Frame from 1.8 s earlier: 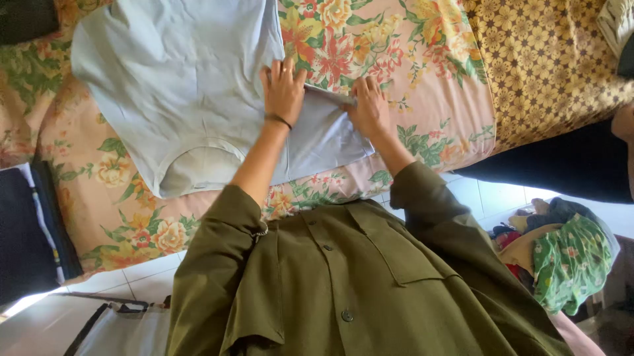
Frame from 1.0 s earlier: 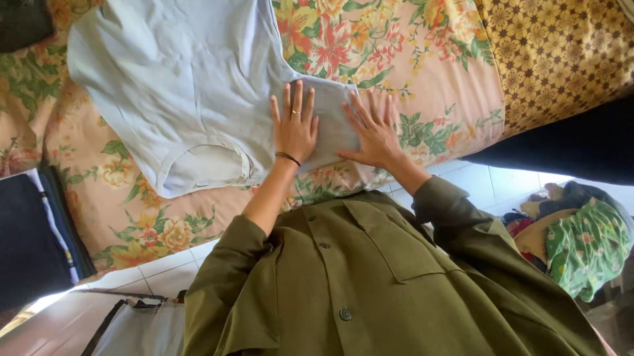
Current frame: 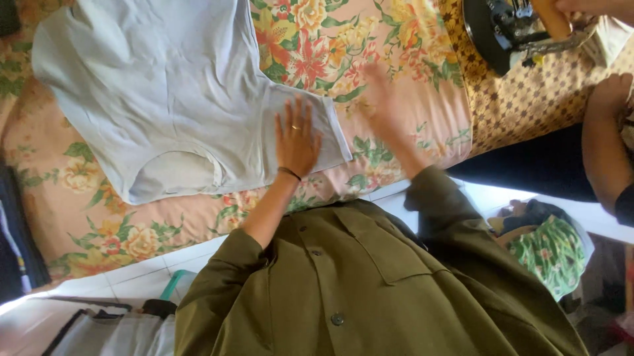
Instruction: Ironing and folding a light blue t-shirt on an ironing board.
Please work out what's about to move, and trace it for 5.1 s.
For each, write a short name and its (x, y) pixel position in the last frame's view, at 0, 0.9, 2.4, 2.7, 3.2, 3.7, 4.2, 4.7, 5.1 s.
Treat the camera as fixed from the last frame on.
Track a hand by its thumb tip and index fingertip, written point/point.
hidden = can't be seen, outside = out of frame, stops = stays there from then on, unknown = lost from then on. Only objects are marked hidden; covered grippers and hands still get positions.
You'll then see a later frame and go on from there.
light blue t-shirt: (158, 79) (196, 121) (163, 114) (151, 121) (168, 115) (166, 116) (166, 111) (163, 104) (170, 84)
black steam iron with wooden handle: (515, 30) (549, 13) (257, 160) (201, 111) (257, 182) (291, 103) (308, 158) (293, 91) (444, 21)
left hand: (318, 134)/(305, 103) (319, 208)/(302, 184) (203, 199)/(197, 194) (197, 193)/(192, 193) (197, 195)/(193, 196) (193, 200)/(189, 199) (192, 199)/(190, 199) (191, 199)/(189, 198) (197, 196)/(193, 195)
right hand: (360, 101)/(369, 69) outside (267, 175)/(280, 144) (195, 102)/(222, 74) (258, 200)/(280, 173) (292, 92)/(320, 74) (325, 184)/(342, 158) (288, 70)/(319, 57) outside/(476, 9)

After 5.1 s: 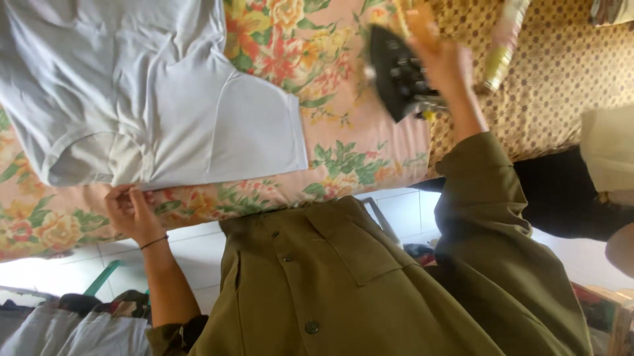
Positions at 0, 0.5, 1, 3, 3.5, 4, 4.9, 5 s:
light blue t-shirt: (129, 64) (140, 60) (97, 88) hidden hidden hidden (195, 27) (198, 31)
black steam iron with wooden handle: (401, 71) (501, 54) outside stops
left hand: (135, 188)/(131, 187) (203, 190)/(207, 180) (89, 272)/(90, 264) unknown
right hand: (409, 43)/(425, 68) (517, 15)/(530, 17) (369, 1)/outside unknown

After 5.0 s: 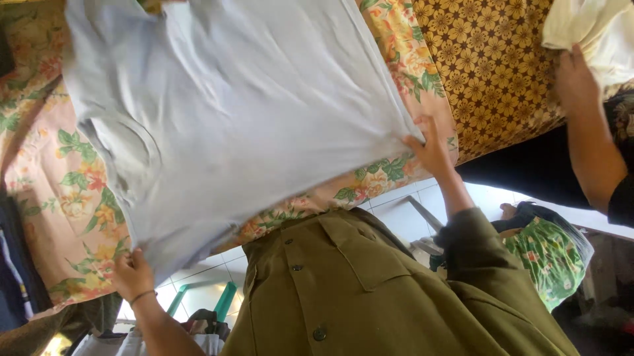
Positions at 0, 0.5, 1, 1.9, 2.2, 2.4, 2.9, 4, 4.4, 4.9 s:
light blue t-shirt: (243, 109) (242, 115) (251, 129) (264, 103) (269, 111) (283, 104) (295, 120) (309, 101) (320, 89) (304, 88)
left hand: (137, 249)/(134, 258) (102, 165)/(91, 161) (75, 157)/(71, 146) (197, 134)/(141, 119) (243, 177)/(212, 157) (257, 188)/(226, 168) (306, 221)/(301, 216) (345, 221)/(346, 187) (346, 226)/(350, 189) (340, 224)/(343, 188)
right hand: (404, 138)/(417, 123) (348, 115)/(366, 80) (367, 16)/(374, 16) (356, 40)/outside (407, 114)/(420, 81) (416, 122)/(432, 91) (441, 124)/(458, 121) (435, 138)/(444, 141) (400, 120)/(424, 98) (391, 126)/(414, 104)

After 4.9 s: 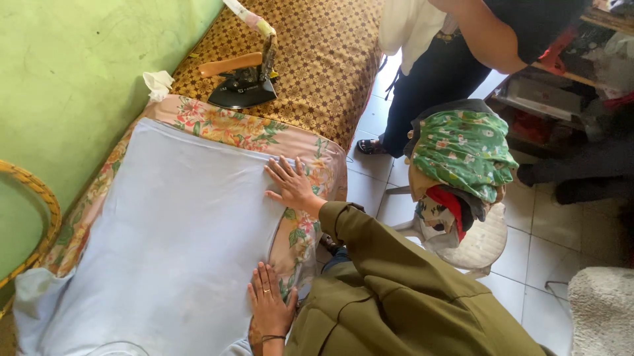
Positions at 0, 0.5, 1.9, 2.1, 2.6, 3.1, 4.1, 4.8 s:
light blue t-shirt: (173, 242) (166, 248) (183, 339) (183, 339) (183, 339) (195, 325) (206, 309) (212, 306)
black steam iron with wooden handle: (242, 86) (242, 86) (228, 113) (217, 108) (176, 210) (251, 283) outside (196, 244)
left hand: (295, 288)/(267, 266) (291, 285)/(263, 263) (292, 279)/(262, 274) (298, 295)/(270, 291) (286, 320)/(272, 312) outside outside outside
right hand: (266, 192)/(266, 165) (260, 190)/(260, 162) (235, 82)/(215, 52) (222, 75)/(219, 62) (179, 151)/(202, 149) (282, 257)/(284, 229) (231, 352)/(235, 317) (201, 189)/(219, 190)

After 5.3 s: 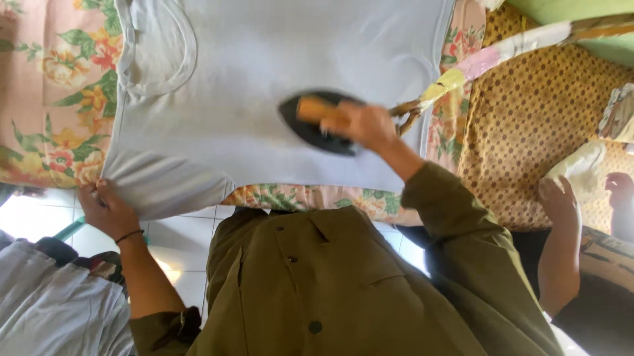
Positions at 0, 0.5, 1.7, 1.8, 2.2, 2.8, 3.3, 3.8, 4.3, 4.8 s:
light blue t-shirt: (272, 84) (280, 86) (304, 75) (301, 68) (298, 69) (276, 98) (285, 75) (285, 75) (285, 75) (275, 87)
black steam iron with wooden handle: (322, 121) (460, 12) outside outside outside (320, 38) outside (341, 135) (445, 94) (412, 180)
left hand: (101, 185)/(101, 187) (108, 142)/(99, 139) outside outside outside outside outside (201, 104)/(173, 77) (209, 111)/(180, 84) (148, 154)/(119, 139)
right hand: (329, 131)/(343, 118) outside/(482, 6) outside outside outside (321, 41)/(353, 45) outside (338, 145)/(354, 137) (469, 69)/(467, 92) (417, 207)/(431, 197)

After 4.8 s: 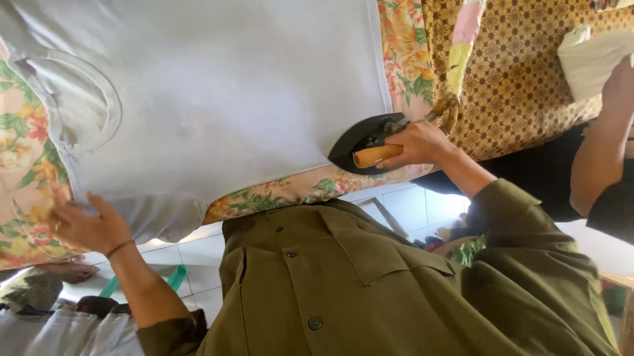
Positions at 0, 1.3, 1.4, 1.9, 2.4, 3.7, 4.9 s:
light blue t-shirt: (218, 89) (242, 81) (243, 75) (241, 84) (244, 92) (232, 82) (207, 124)
black steam iron with wooden handle: (371, 144) outside outside outside outside (411, 107) (464, 57)
left hand: (99, 198)/(67, 192) (95, 204)/(96, 209) (97, 205)/(99, 210) (98, 208)/(103, 213) (106, 215)/(111, 220) (101, 215)/(99, 218) (173, 214)/(178, 200)
right hand: (381, 172)/(398, 156) outside outside outside outside (427, 101)/(443, 98) outside

